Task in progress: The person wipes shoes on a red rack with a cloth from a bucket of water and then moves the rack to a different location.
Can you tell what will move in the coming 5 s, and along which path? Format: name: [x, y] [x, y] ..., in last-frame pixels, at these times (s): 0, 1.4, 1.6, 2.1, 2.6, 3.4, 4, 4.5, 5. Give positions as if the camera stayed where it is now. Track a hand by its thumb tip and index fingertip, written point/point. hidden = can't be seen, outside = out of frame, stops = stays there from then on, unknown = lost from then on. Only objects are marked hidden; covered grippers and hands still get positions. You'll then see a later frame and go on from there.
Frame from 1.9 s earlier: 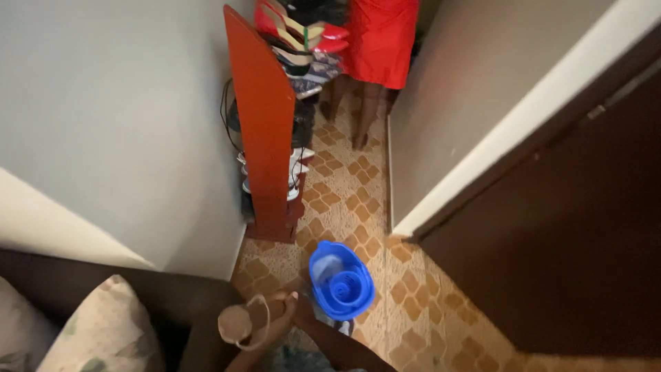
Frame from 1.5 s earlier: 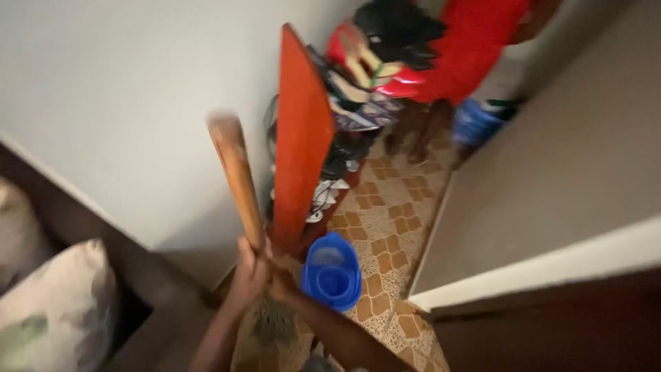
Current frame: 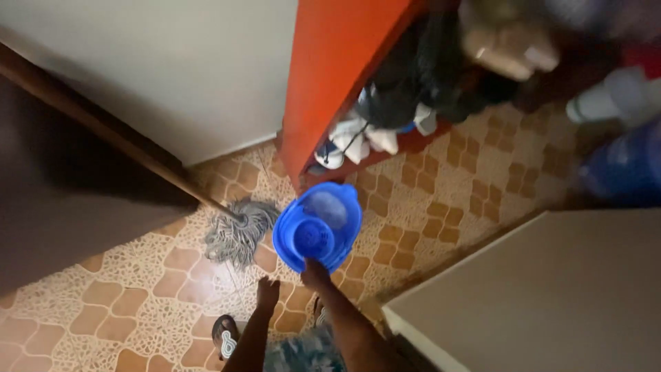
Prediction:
blue mop bucket: [317, 228] [282, 289] stops
dark blue cloth: hidden [289, 294] [286, 295] [308, 324] [313, 331] [315, 366] [312, 332] [315, 306] [315, 327]
left hand: [285, 264]/[269, 255] [288, 313]/[288, 301] [286, 310]/[283, 299] [301, 306]/[310, 298] [318, 326]/[312, 310] outside/[316, 339] [344, 354]/[338, 332] [318, 295]/[326, 290] [321, 274]/[327, 274]
right hand: [303, 265]/[301, 252] [256, 286]/[256, 287] [266, 287]/[265, 288] [311, 307]/[307, 301] [315, 294]/[303, 299] outside/[299, 339] [293, 342]/[290, 306] [286, 323]/[291, 301] [289, 356]/[292, 323]

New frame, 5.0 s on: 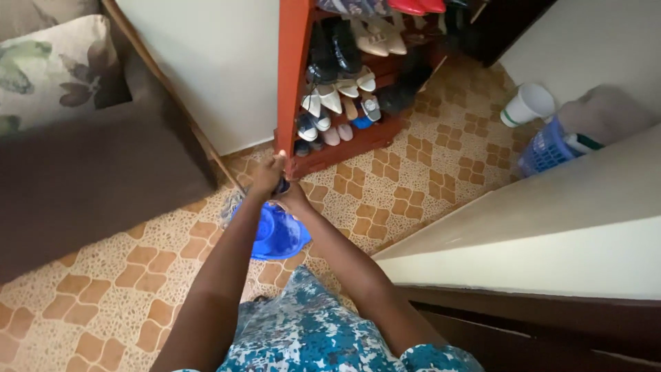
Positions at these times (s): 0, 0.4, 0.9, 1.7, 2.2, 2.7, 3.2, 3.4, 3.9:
dark blue cloth: [281, 186] [280, 189] [283, 166] [271, 182] [269, 176] [305, 158] [331, 139] [345, 94] hidden
navy patterned high-heeled shoe: [333, 5] [333, 5] [333, 5] [333, 5] [333, 5] [333, 5] outside outside outside
left hand: [283, 153]/[289, 162] [297, 160]/[306, 164] [278, 137]/[287, 141] [252, 149]/[261, 152] [269, 160]/[284, 162] [291, 169]/[297, 165] outside [353, 4]/[337, 10] outside
right hand: [265, 194]/[267, 179] [272, 193]/[272, 192] [263, 183]/[262, 170] [264, 185]/[274, 179] [259, 177]/[273, 164] [296, 145]/[295, 150] [326, 120]/[318, 128] [345, 76]/[333, 77] [358, 57]/[335, 63]

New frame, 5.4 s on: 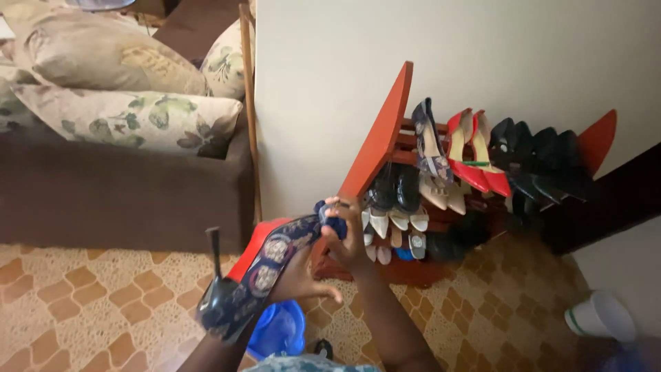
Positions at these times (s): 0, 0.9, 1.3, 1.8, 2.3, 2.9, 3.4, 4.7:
dark blue cloth: [333, 219] [320, 233] [311, 244] [310, 213] [313, 248] [324, 240] [309, 240] [308, 213]
navy patterned high-heeled shoe: [263, 267] [278, 276] [267, 267] [295, 228] [291, 230] [295, 244] [293, 233] [304, 244]
left hand: [343, 302]/[334, 223] [325, 263]/[329, 237] [327, 267]/[324, 236] [267, 225]/[298, 216] [266, 212]/[283, 206] [270, 220]/[299, 217] [270, 223]/[296, 219] [281, 232]/[299, 227]
right hand: [323, 227]/[329, 213] [313, 242]/[314, 233] [317, 241]/[311, 239] [311, 216]/[317, 193] [300, 256]/[324, 231] [316, 241]/[330, 224] [303, 273]/[301, 248] [278, 227]/[297, 183]

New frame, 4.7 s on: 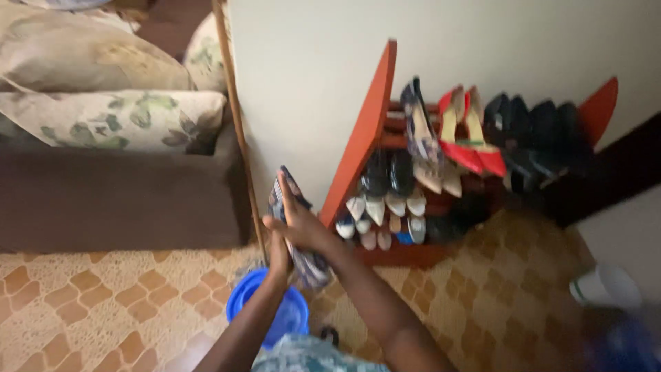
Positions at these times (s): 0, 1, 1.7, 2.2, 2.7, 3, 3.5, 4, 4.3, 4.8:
dark blue cloth: [296, 202] [278, 235] [296, 269] [289, 239] [346, 216] [329, 225] [333, 248] [376, 226] [381, 207] [432, 217]
navy patterned high-heeled shoe: [297, 229] [292, 221] [296, 224] [262, 213] [262, 215] [278, 212] [295, 214] [342, 237] [350, 268] [342, 251]
left hand: [273, 220]/[292, 213] [260, 207]/[293, 208] [278, 208]/[286, 194] [264, 206]/[275, 205] [254, 202]/[264, 201] [264, 210]/[288, 203] [286, 203]/[308, 201] [331, 241]/[321, 208] [361, 266]/[355, 252] [341, 245]/[339, 228]
right hand: [266, 219]/[284, 170] [306, 232]/[305, 213] [283, 295]/[279, 272] [288, 256]/[288, 237] [358, 206]/[346, 195] [336, 246]/[305, 209] [350, 200]/[325, 198] [371, 215]/[365, 216] [396, 201]/[379, 197] [439, 222]/[431, 207]

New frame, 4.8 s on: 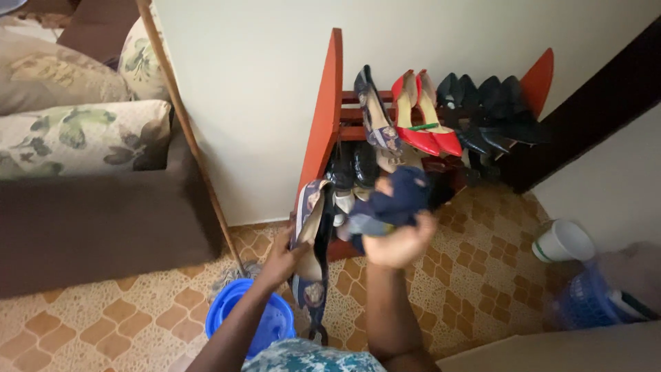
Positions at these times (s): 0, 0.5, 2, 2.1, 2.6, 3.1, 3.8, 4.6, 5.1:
dark blue cloth: [393, 202] [314, 204] [328, 248] [356, 233] [418, 145] [419, 112] [432, 162] [429, 158] [438, 177]
navy patterned high-heeled shoe: [313, 248] [309, 258] [322, 229] [324, 228] [319, 207] [350, 177] [345, 93] [350, 90] [347, 98]
navy patterned high-heeled shoe: [376, 111] [376, 111] [376, 111] [376, 111] [376, 111] [399, 75] [401, 128] [398, 124] [394, 142]
left hand: [312, 243]/[307, 226] [303, 252]/[290, 225] [320, 240]/[311, 215] [334, 245]/[316, 213] [319, 189]/[320, 193] [356, 140]/[351, 128] [345, 93]/[344, 55] [381, 125]/[367, 96] [376, 141]/[364, 120]
right hand: [399, 205]/[390, 192] [325, 219]/[324, 181] [312, 255]/[319, 237] [332, 239]/[338, 228] [403, 156]/[397, 143] [401, 115]/[406, 107] [416, 174]/[426, 160] [415, 169]/[424, 154] [420, 188]/[422, 170]

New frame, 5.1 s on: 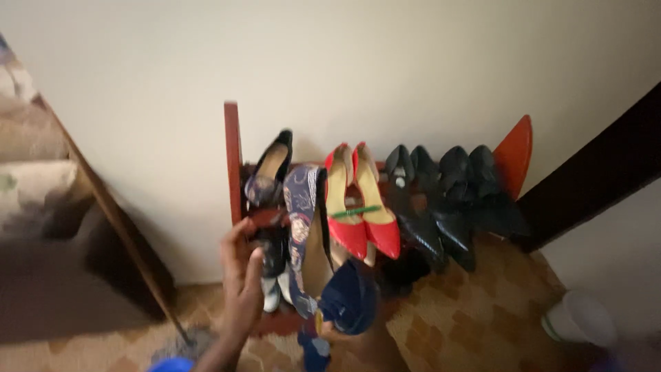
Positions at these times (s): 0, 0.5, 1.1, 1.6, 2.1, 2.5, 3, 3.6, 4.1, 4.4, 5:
dark blue cloth: [347, 300] [259, 346] outside [95, 339] outside [67, 343] outside outside outside outside outside
navy patterned high-heeled shoe: [308, 240] [204, 307] outside outside outside outside outside outside [19, 356] [53, 332] [66, 336]
left hand: [258, 253]/[247, 225] [185, 315]/[224, 302] outside outside outside outside/[93, 368] outside/[93, 364] outside/[54, 350] outside outside/[42, 335] outside/[38, 345]
right hand: [323, 311]/[325, 289] [256, 332]/[255, 314] outside [87, 329]/[92, 324] outside [70, 325]/[66, 311] [51, 335]/[46, 322] outside/[35, 359] outside outside outside

